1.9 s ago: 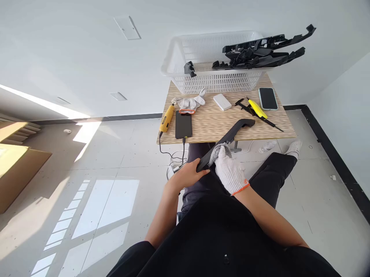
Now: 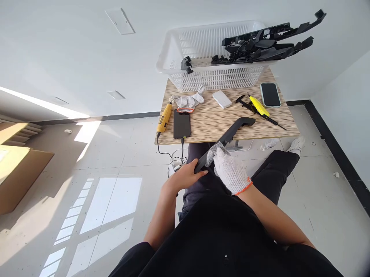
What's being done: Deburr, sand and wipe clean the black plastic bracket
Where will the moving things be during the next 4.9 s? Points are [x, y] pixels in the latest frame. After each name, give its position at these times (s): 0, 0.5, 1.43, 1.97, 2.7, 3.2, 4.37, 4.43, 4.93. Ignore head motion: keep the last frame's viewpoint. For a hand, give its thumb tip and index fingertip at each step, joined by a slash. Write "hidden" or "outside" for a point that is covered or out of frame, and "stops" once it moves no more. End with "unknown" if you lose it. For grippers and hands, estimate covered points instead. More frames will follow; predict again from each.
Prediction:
long black plastic bracket: [220, 142] [214, 150] [198, 153] [186, 139] [231, 116] [200, 99] [207, 97] [207, 97] [210, 99]
gray wiping cloth: [213, 155] [221, 126] [230, 92] stops
black caliper: [257, 112] [257, 112] [257, 112] [257, 112] [257, 112] [257, 112] [251, 123] [251, 123] [235, 100]
left hand: [207, 170]/[195, 172] [205, 170]/[194, 172] [175, 160]/[178, 157] [160, 154]/[129, 145] [217, 148]/[212, 151] [219, 148]/[221, 141] [217, 120]/[218, 125] stops
right hand: [218, 159]/[219, 149] [223, 129]/[224, 113] [230, 143]/[229, 132] [243, 147]/[248, 138] [220, 161]/[220, 160] [216, 150]/[214, 146] unknown

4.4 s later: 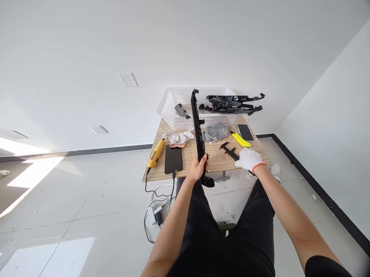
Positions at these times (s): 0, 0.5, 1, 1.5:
long black plastic bracket: [198, 136] [200, 137] [201, 144] [202, 144]
black caliper: [234, 155] [221, 140] [215, 134] [215, 136]
right hand: [238, 162]/[240, 159] [223, 147]/[224, 145] [215, 141]/[214, 135] [215, 139]/[220, 135]

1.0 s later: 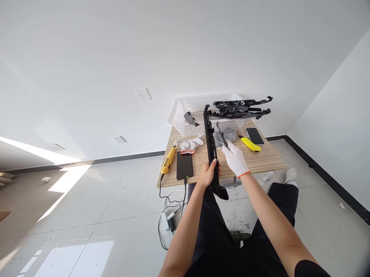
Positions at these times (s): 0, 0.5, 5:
black caliper: [224, 139] [224, 141] [225, 151]

